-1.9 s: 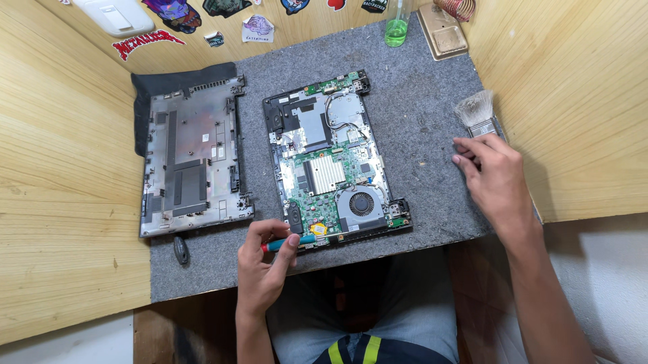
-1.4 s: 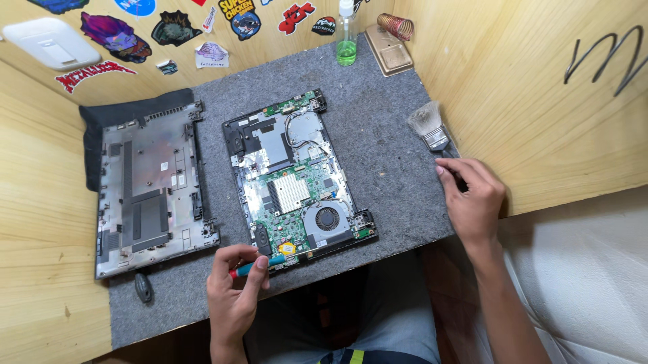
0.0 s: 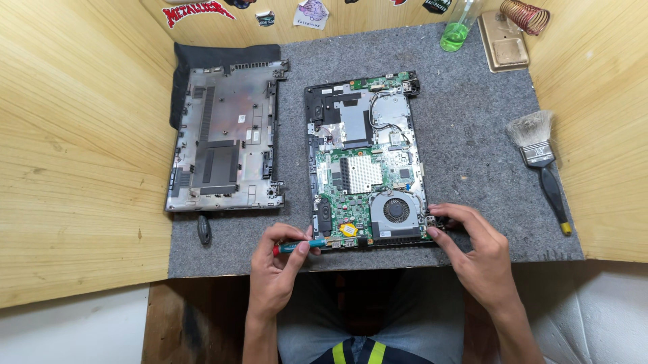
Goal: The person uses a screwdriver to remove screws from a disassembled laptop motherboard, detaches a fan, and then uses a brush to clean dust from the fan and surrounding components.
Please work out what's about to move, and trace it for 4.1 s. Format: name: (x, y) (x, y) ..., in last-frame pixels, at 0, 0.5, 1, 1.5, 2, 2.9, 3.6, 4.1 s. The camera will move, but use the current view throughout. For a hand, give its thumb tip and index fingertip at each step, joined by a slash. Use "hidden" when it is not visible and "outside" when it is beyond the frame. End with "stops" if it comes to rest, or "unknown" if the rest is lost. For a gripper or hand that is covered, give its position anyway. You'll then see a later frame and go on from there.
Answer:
teal and red screwdriver: (316, 244) (322, 252) (329, 264) (320, 259) (327, 215) (335, 248) (333, 213) hidden
left hand: (305, 245)/(303, 239) (308, 254)/(307, 251) (315, 266)/(314, 264) (309, 258)/(310, 258) (316, 221)/(314, 212) (327, 250)/(331, 251) (330, 215)/(331, 214) (345, 227)/(349, 223)
right hand: (430, 230)/(432, 213) (432, 239)/(433, 226) (432, 242)/(434, 230) (433, 240)/(433, 229) (429, 251)/(433, 230) (428, 254)/(431, 235) stops

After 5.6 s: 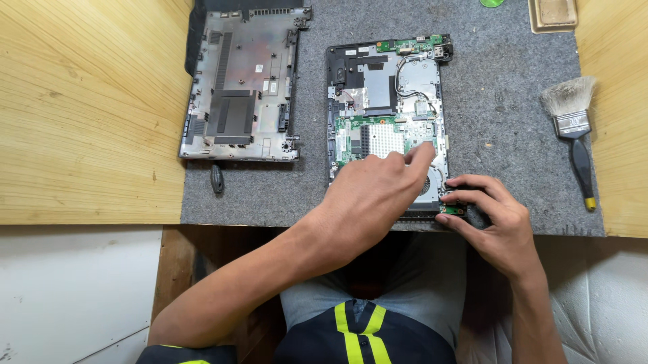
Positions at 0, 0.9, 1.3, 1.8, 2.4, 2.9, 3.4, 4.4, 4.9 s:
open laptop with exposed motherboard: (388, 127) (389, 126) (390, 124) (385, 103) stops
left hand: (382, 186)/(413, 170) (386, 174)/(403, 157) (425, 179)/(425, 144) (418, 152)/(419, 122) (414, 140)/(412, 118) (375, 149)/(419, 132) (415, 156)/(425, 117) (392, 158)/(419, 131) (379, 144)/(379, 129)
right hand: (441, 216)/(445, 201) (441, 214)/(446, 198) (434, 218)/(448, 191) (431, 196)/(448, 161) stops

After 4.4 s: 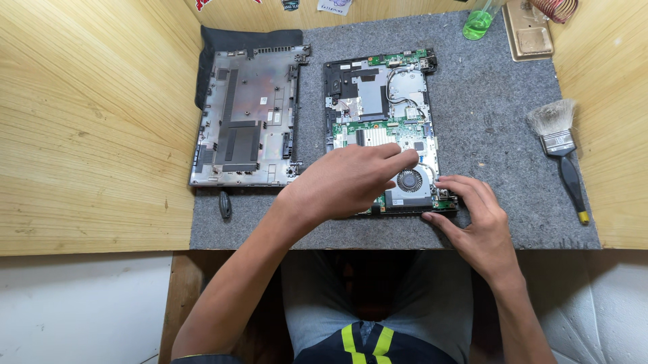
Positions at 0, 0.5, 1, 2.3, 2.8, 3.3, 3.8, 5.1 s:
teal and red screwdriver: hidden hidden (349, 211) (356, 219) (332, 212) (319, 203) (327, 214) hidden
left hand: (388, 182)/(412, 157) (376, 169)/(375, 155) (342, 197)/(336, 190) (346, 206)/(341, 204) (321, 200)/(320, 201) (311, 202)/(312, 204) (320, 215)/(322, 216) (360, 162)/(394, 161)
right hand: (428, 212)/(437, 182) (427, 212)/(438, 181) (401, 232)/(406, 213) (508, 155)/(511, 148) (488, 184)/(487, 173) (438, 220)/(443, 182) stops

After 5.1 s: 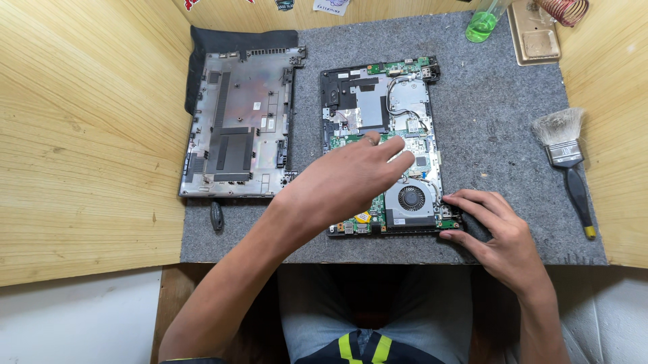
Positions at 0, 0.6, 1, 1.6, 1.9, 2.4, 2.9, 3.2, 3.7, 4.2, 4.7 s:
left hand: (357, 174)/(393, 173) (372, 170)/(397, 170) (387, 150)/(412, 138) (390, 165)/(419, 165) (381, 170)/(399, 159) (372, 189)/(413, 172) (383, 177)/(409, 162) (378, 176)/(407, 160) (364, 181)/(437, 154) (398, 173)/(437, 148) (412, 186)/(441, 144)

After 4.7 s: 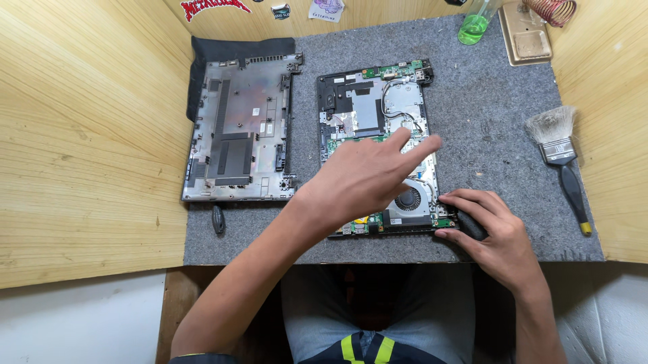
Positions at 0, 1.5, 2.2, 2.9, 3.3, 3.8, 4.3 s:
teal and red screwdriver: hidden hidden (360, 221) (375, 225) (393, 225) (349, 209) (324, 212)
left hand: (406, 186)/(433, 145) (386, 177)/(401, 157) (345, 212)/(341, 204) (362, 218)/(358, 213) (382, 217)/(377, 210) (340, 206)/(335, 197) (315, 213)/(314, 207)
right hand: (439, 235)/(441, 199) (438, 235)/(442, 198) (423, 256)/(427, 226) (502, 190)/(506, 185) (506, 162)/(513, 147) (458, 204)/(461, 191) (436, 239)/(449, 205)

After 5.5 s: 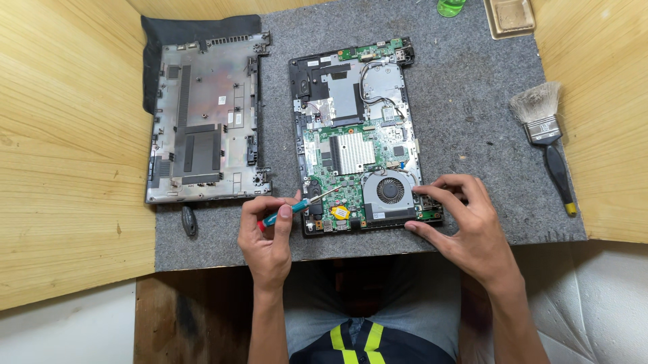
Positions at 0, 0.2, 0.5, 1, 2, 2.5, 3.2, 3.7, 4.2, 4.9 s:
teal and red screwdriver: (300, 206) (299, 206) (300, 206) (300, 207) (371, 222) (371, 223) (370, 221) (373, 177) (390, 171) (379, 165)
left hand: (286, 209)/(283, 204) (286, 208)/(284, 205) (288, 208)/(285, 203) (290, 209)/(286, 204) (372, 226)/(351, 213) (373, 228)/(360, 191) (375, 226)/(349, 212) (344, 171)/(352, 160) (358, 168)/(359, 153) (352, 159)/(361, 152)
right hand: (409, 226)/(416, 190) (408, 226)/(412, 187) (399, 227)/(412, 180) (398, 226)/(411, 188) (406, 225)/(411, 187) (406, 223)/(412, 184) (406, 223)/(413, 182) (409, 229)/(411, 186) (412, 216)/(413, 175) (377, 176)/(383, 168)

